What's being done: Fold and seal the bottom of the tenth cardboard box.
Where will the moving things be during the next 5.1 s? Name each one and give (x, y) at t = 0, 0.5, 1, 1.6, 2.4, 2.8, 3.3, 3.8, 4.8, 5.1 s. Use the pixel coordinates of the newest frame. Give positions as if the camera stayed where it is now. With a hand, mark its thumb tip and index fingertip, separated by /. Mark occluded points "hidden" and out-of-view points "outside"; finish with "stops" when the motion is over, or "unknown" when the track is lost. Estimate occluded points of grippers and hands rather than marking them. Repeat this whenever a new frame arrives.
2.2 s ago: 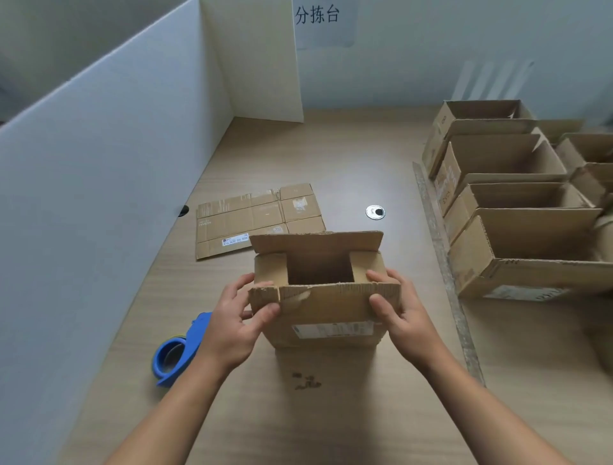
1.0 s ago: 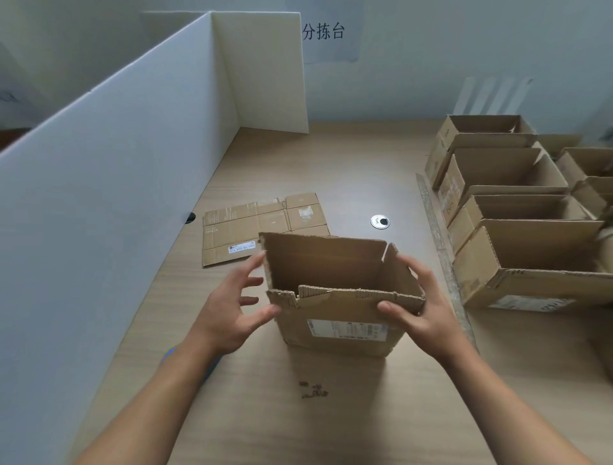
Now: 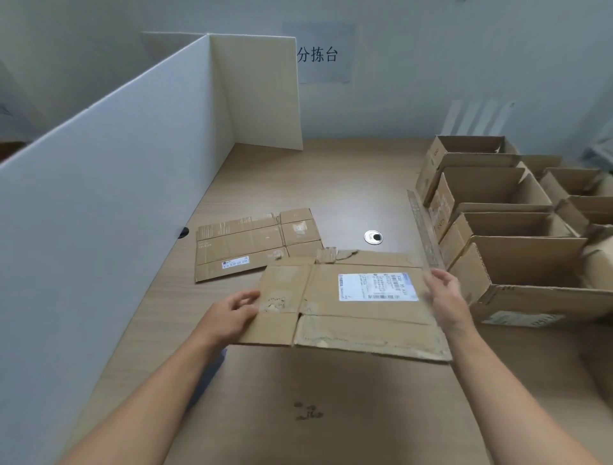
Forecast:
brown cardboard box with white label: (345, 303) (337, 305) (312, 304) (323, 314) (326, 318) (328, 318) (322, 320) (316, 319) (333, 314) (350, 321)
blue tape dispenser: (208, 376) (208, 376) (208, 376) (208, 376) (208, 376) (208, 376) (195, 354) (160, 366) (331, 264) (380, 264)
left hand: (256, 307)/(262, 294) (274, 306)/(271, 289) (272, 332)/(267, 297) (288, 312)/(274, 253) (289, 323)/(280, 304) (287, 321)/(279, 308) (210, 369)/(186, 331) (205, 383)/(191, 341) (275, 322)/(292, 297) (298, 321)/(319, 298)
right hand: (422, 273)/(423, 271) (401, 280)/(368, 308) (392, 296)/(359, 288) (372, 322)/(377, 299) (375, 314)/(362, 296) (313, 337)/(314, 295) (314, 332)/(312, 298) (315, 336)/(313, 302) (329, 307)/(327, 271) (334, 304)/(330, 305)

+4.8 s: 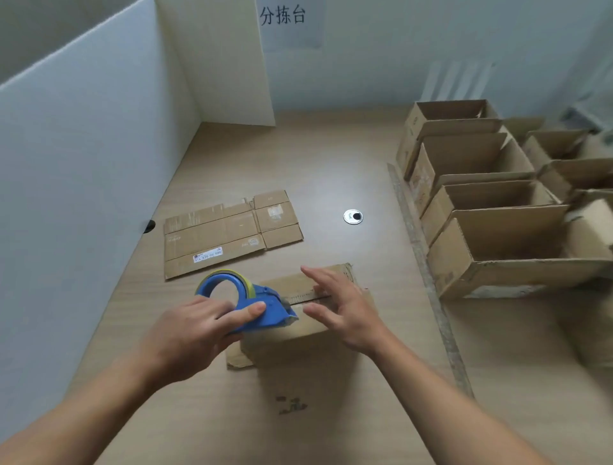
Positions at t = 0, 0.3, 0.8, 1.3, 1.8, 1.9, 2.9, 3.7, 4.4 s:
brown cardboard box with white label: (305, 314) (323, 321) (323, 321) (323, 321) (323, 321) (323, 321) (323, 321) (310, 328) (288, 316)
blue tape dispenser: (247, 303) (286, 301) (273, 315) (287, 313) (286, 309) (286, 307) (285, 305) (271, 311) (181, 319)
left hand: (243, 326)/(261, 297) (270, 322)/(292, 294) (264, 314)/(288, 278) (285, 305)/(307, 278) (280, 303)/(300, 278) (280, 302)/(299, 275) (282, 298)/(298, 275) (274, 304)/(296, 276) (194, 321)/(228, 293)
right hand: (303, 303)/(299, 265) (310, 298)/(307, 299) (353, 270)/(352, 280) (382, 271)/(377, 285) (400, 267)/(395, 276) (403, 260)/(400, 268) (360, 296)/(379, 268) (329, 335)/(315, 264) (324, 325)/(305, 290)

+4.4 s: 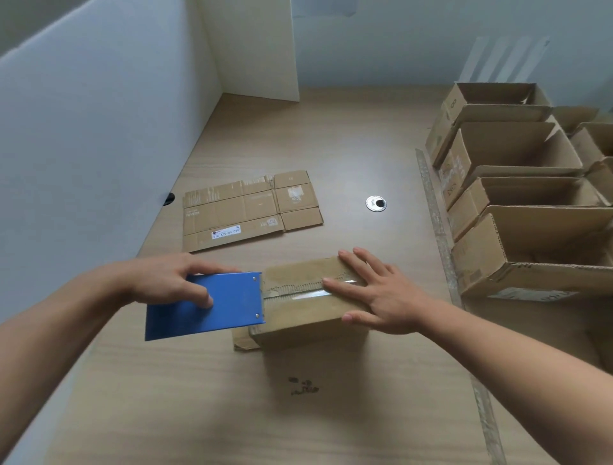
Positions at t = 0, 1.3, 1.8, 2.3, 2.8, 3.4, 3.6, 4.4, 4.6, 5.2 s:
brown cardboard box with white label: (308, 305) (297, 301) (301, 307) (285, 294) (272, 308) stops
blue tape dispenser: (205, 305) (209, 312) (186, 334) (160, 338) (158, 344) (163, 350) (165, 350) (173, 362) (181, 376) (186, 345)
left hand: (213, 302)/(247, 275) (224, 304)/(236, 299) (188, 326)/(203, 291) (155, 354)/(157, 297) (159, 368)/(171, 321) (167, 379)/(180, 352) (169, 382)/(183, 354) (168, 389)/(188, 346) (171, 394)/(198, 345) (194, 345)/(231, 317)
right hand: (342, 314)/(324, 277) (339, 313)/(322, 278) (261, 309)/(275, 272) (280, 331)/(253, 296) (271, 341)/(256, 315) (236, 351)/(215, 335) (224, 351)/(214, 342) (238, 339)/(236, 347) (263, 337)/(267, 348) (336, 336)/(338, 350)

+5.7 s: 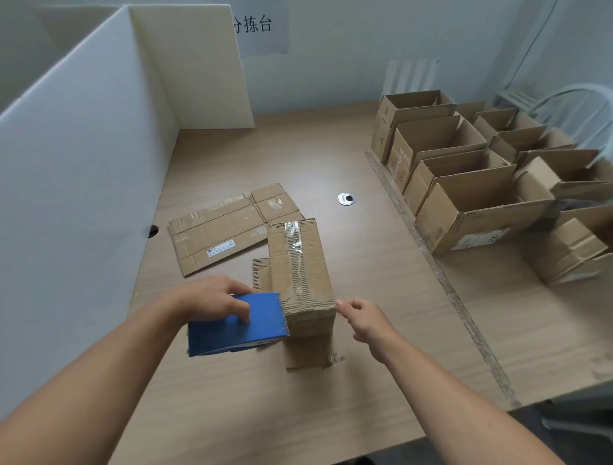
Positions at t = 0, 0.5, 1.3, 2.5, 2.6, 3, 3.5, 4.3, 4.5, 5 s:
brown cardboard box with white label: (301, 288) (301, 288) (294, 278) (291, 274) (290, 274) (296, 282) (308, 309) (312, 305) (302, 298) (294, 299)
blue tape dispenser: (239, 323) (237, 323) (239, 320) (251, 308) (255, 306) (238, 323) (207, 325) (214, 329) stops
left hand: (250, 316)/(265, 304) (250, 316)/(269, 299) (249, 315)/(267, 291) (247, 302)/(251, 281) (250, 303)/(252, 285) (235, 317)/(237, 281) (203, 317)/(202, 279) (209, 323)/(209, 282) (210, 328)/(212, 286) (216, 353)/(229, 313)
right hand: (336, 299)/(341, 314) (329, 315)/(335, 322) (300, 304)/(286, 280) (289, 303)/(284, 282) (286, 301)/(284, 282) (268, 286)/(288, 247) (292, 315)/(284, 266) (280, 332)/(281, 287) (316, 325)/(287, 293) (288, 317)/(277, 282)

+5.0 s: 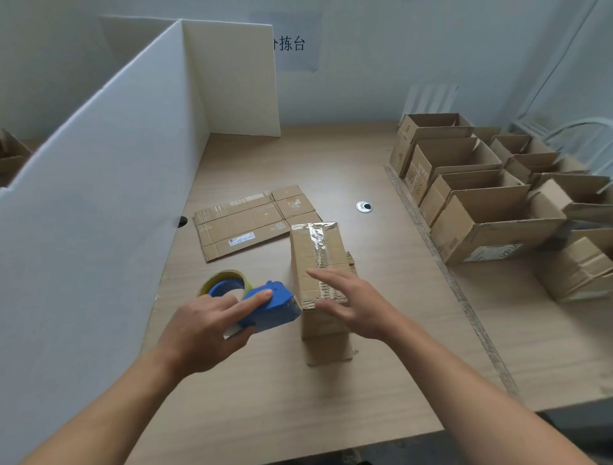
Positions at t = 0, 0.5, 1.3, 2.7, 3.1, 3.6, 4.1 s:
brown cardboard box with white label: (321, 286) (325, 285) (325, 285) (325, 285) (320, 277) (315, 269) (320, 263)
blue tape dispenser: (252, 302) (263, 300) (264, 326) (277, 307) (276, 302) (243, 298) (285, 275)
left hand: (252, 323)/(267, 287) (264, 325)/(284, 292) (267, 327)/(287, 297) (282, 304)/(298, 289) (280, 304)/(298, 288) (246, 312)/(260, 286) (276, 295)/(278, 279)
right hand: (317, 299)/(308, 267) (311, 293)/(307, 290) (371, 292)/(378, 305) (350, 302)/(357, 315) (337, 301)/(317, 272) (321, 296)/(313, 280) (320, 300)/(310, 280)

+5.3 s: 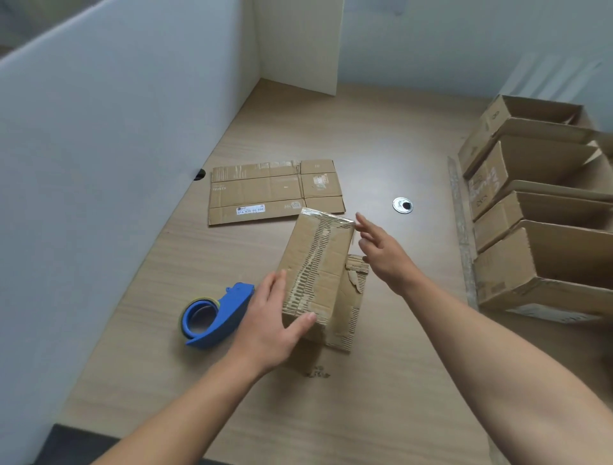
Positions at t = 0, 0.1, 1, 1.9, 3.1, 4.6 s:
brown cardboard box with white label: (321, 275) (321, 273) (327, 276) (330, 289) (328, 302) (343, 296)
left hand: (314, 310)/(280, 263) (328, 317)/(284, 262) (284, 304)/(297, 250) (297, 292)/(276, 243) (286, 267)/(281, 236) (284, 268)/(290, 252)
right hand: (364, 241)/(356, 213) (369, 242)/(356, 218) (380, 263)/(380, 224) (362, 315)/(374, 289) (379, 271)/(376, 264) (410, 276)/(407, 275)

